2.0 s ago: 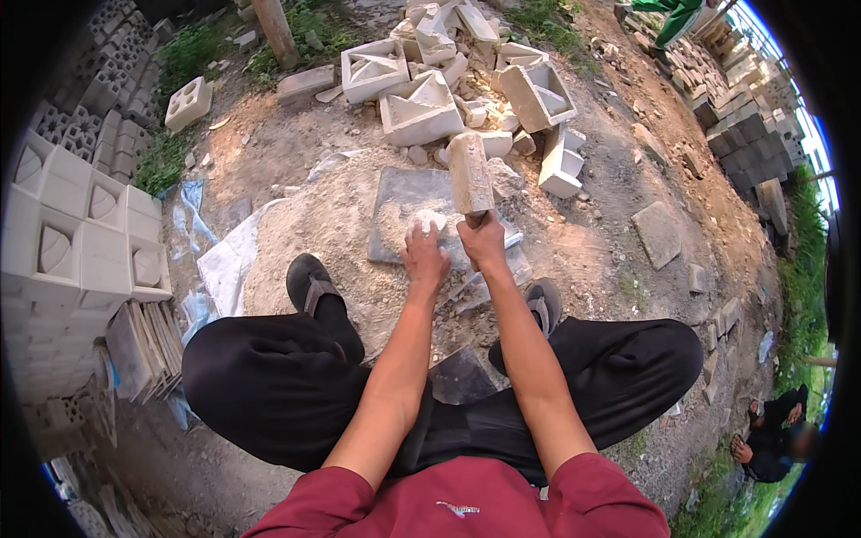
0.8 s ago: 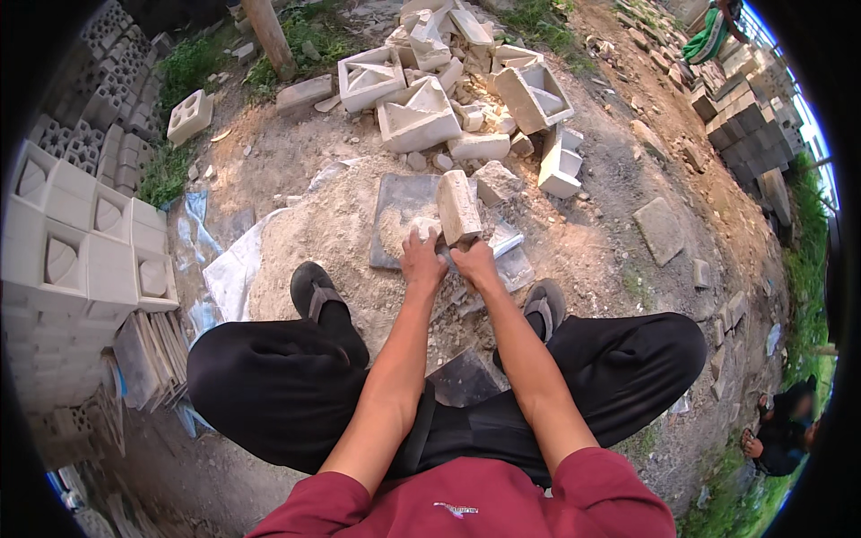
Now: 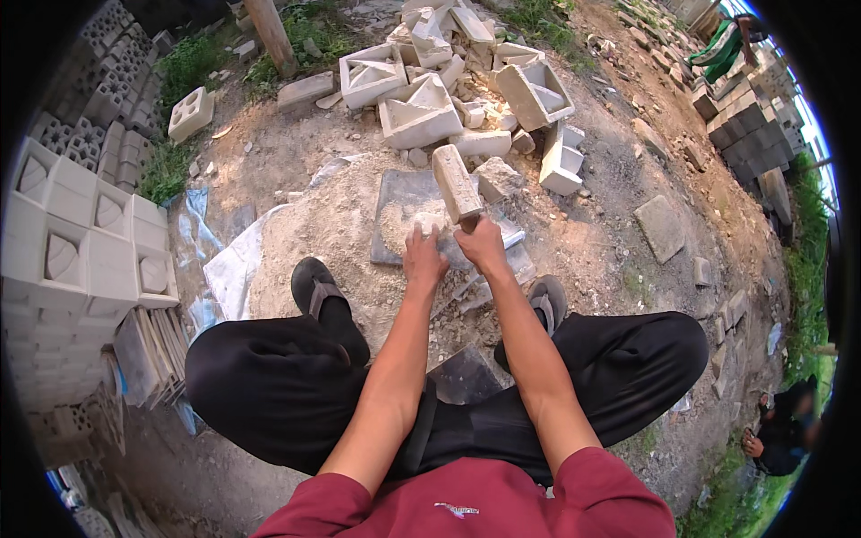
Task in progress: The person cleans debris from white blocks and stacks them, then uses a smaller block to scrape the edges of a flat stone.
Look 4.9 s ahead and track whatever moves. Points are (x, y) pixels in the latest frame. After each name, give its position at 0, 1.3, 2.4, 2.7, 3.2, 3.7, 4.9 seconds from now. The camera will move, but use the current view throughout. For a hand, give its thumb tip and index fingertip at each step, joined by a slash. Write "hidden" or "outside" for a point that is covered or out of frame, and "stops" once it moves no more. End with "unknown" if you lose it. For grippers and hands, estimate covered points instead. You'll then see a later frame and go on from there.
wooden block-headed mallet: (456, 184) (447, 205) (457, 203) (461, 175) (464, 174) (457, 179) (456, 171)

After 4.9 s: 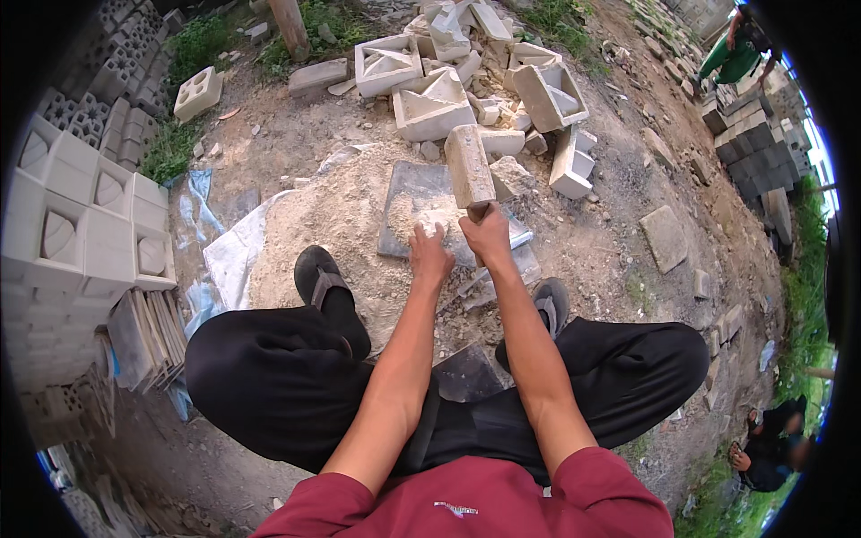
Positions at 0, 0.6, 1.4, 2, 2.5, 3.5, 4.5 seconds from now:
wooden block-headed mallet: (470, 167) (462, 185) (461, 191) (468, 173) (467, 181) (462, 194) (458, 202)
right hand: (464, 220)/(480, 213) (460, 236)/(479, 225) (461, 235)/(477, 231) (460, 227)/(476, 220) (459, 230)/(475, 227) (460, 241)/(475, 233) (454, 247)/(475, 238)

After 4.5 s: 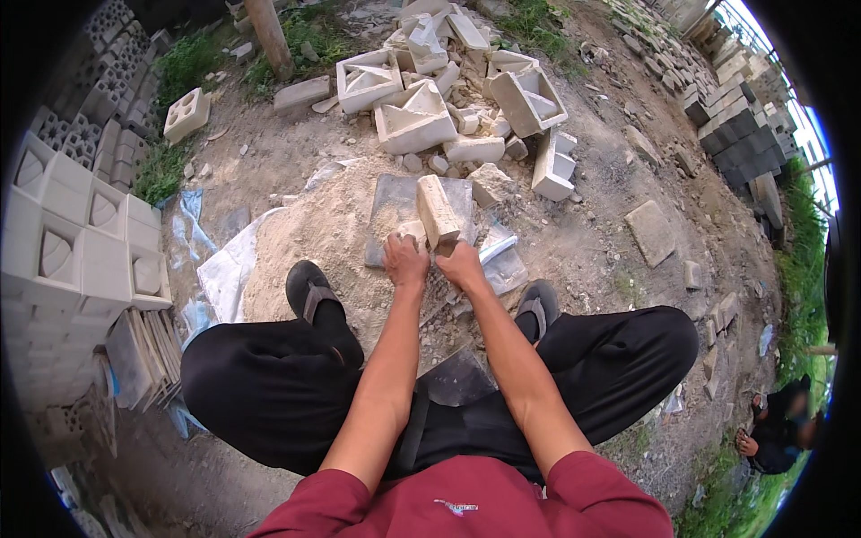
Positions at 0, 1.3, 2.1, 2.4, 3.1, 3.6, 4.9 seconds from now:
wooden block-headed mallet: (437, 211) (395, 221) (457, 194) (449, 207) (457, 200) (450, 205) (442, 203)
small white block fragment: (412, 231) (351, 228) (421, 231) stops
left hand: (423, 249)/(409, 236) (364, 224)/(339, 225) (433, 243)/(413, 224) (436, 244)/(417, 227) (427, 242)/(414, 231) (422, 245)/(404, 234) (425, 237)/(408, 231)
right hand: (436, 256)/(456, 246) (414, 268)/(433, 255) (453, 239)/(467, 233) (446, 250)/(462, 241) stops

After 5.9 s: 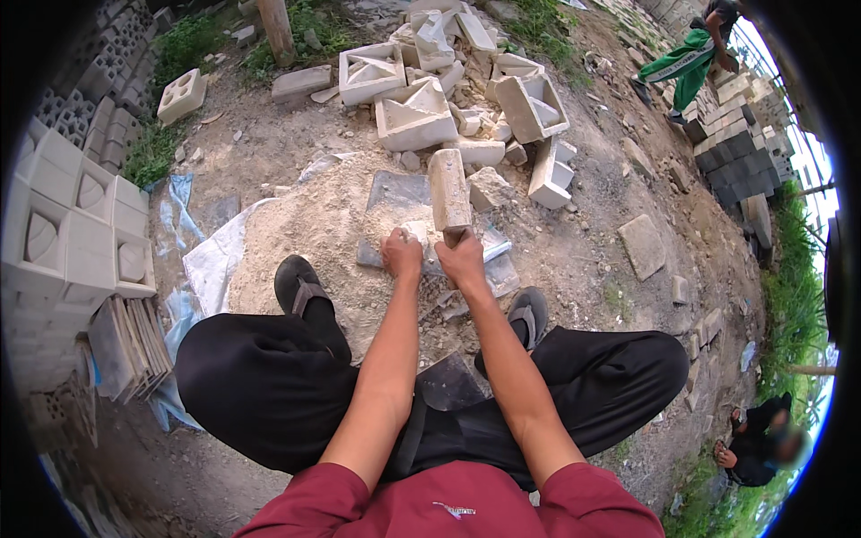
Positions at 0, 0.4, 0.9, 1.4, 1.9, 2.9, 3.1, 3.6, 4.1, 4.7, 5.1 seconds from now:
wooden block-headed mallet: (449, 191) (447, 195) (449, 200) (442, 209) (437, 213) (440, 212) (447, 189) (446, 190) (444, 186) (466, 192) (419, 218)
small white block fragment: (413, 233) (411, 231) (416, 231) (415, 231) (412, 232) (413, 231) (408, 232) (411, 233) (407, 233) (402, 228) (368, 210)
left hand: (414, 236)/(404, 234) (411, 235)/(405, 233) (413, 235)/(406, 235) (414, 235)/(405, 233) (416, 236)/(405, 233) (414, 236)/(405, 231) (412, 236)/(402, 233) (412, 236)/(403, 234) (417, 240)/(401, 226) (419, 249)/(405, 218) (365, 203)/(341, 199)
right hand: (438, 242)/(455, 234) (439, 246)/(453, 240) (439, 251)/(453, 243) (439, 254)/(454, 246) (437, 256)/(454, 249) (439, 257)/(452, 253) (439, 241)/(451, 235) (438, 242)/(452, 233) (437, 239)/(453, 232) (467, 242)/(484, 234) (415, 264)/(432, 258)

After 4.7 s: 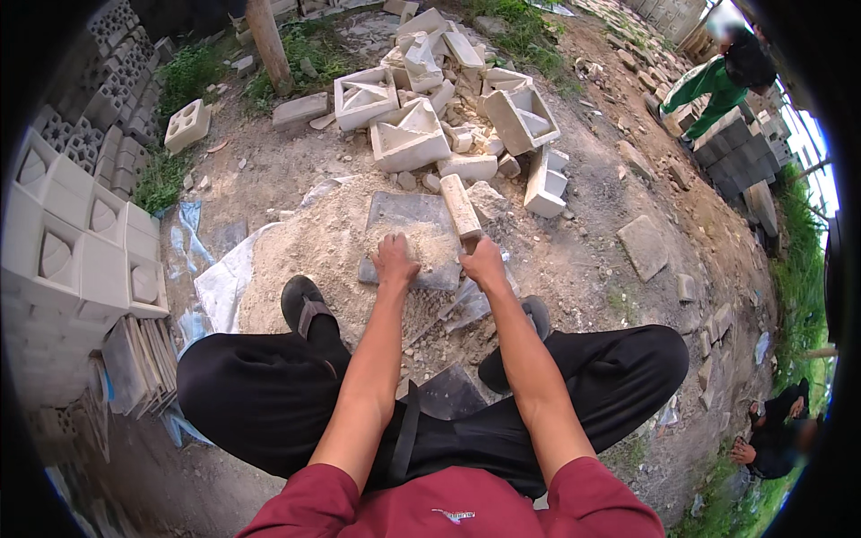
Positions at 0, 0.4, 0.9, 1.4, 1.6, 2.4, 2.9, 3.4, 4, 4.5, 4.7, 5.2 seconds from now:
wooden block-headed mallet: (460, 207) (416, 236) (416, 241) (408, 240) (447, 217) (477, 224) (453, 230) (452, 231) (469, 232) (467, 228) (450, 218) (455, 214)
small white block fragment: (401, 246) (367, 230) (348, 228) (352, 237) (357, 233) (416, 236) (411, 249) (408, 249) (433, 242) (435, 251) (423, 256) (427, 259)
left hand: (418, 266)/(403, 236) (363, 223)/(341, 221) (346, 221)/(329, 220) (357, 229)/(336, 230) (356, 228)/(335, 231) (426, 243)/(399, 221) (428, 246)/(397, 240) (419, 250)/(401, 241) (438, 247)/(424, 227) (434, 270)/(432, 244) (431, 274)/(427, 247) (429, 272)/(429, 251)
right hand: (464, 256)/(481, 247) (414, 280)/(432, 274) (414, 285)/(432, 278) (412, 285)/(429, 277) (434, 266)/(453, 259) (461, 267)/(475, 265) (447, 272)/(456, 269) (443, 268)/(453, 270) (454, 267)/(463, 271) (453, 268)/(464, 269) (444, 263)/(457, 259) (445, 260)/(458, 255)

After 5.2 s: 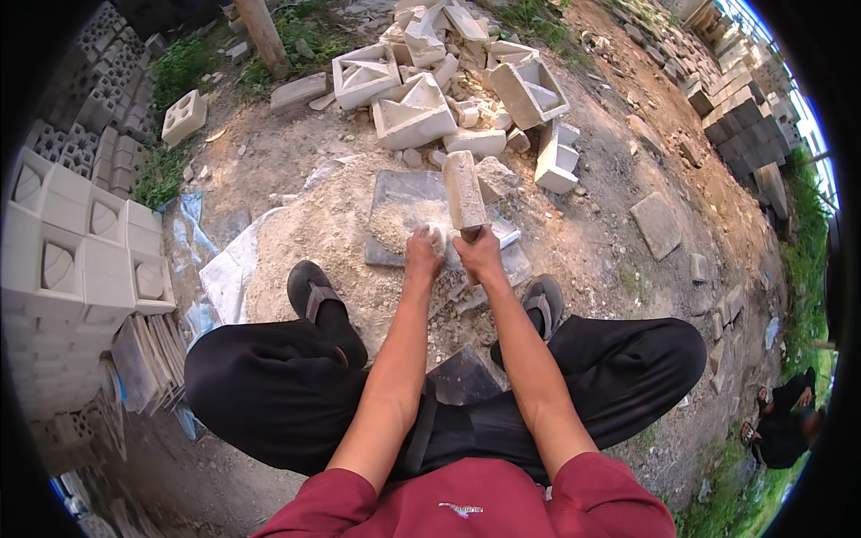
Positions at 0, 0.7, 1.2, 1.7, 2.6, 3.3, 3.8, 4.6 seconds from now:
wooden block-headed mallet: (464, 191) (455, 206) (458, 206) (464, 199) (463, 213) (459, 196) (457, 199) (447, 211)
left hand: (439, 252)/(438, 229) (441, 254)/(435, 230) (440, 253)/(434, 229) (441, 253)/(434, 228) (444, 252)/(427, 226) (441, 252)/(426, 228) (438, 253)/(426, 228) (432, 255)/(416, 230)

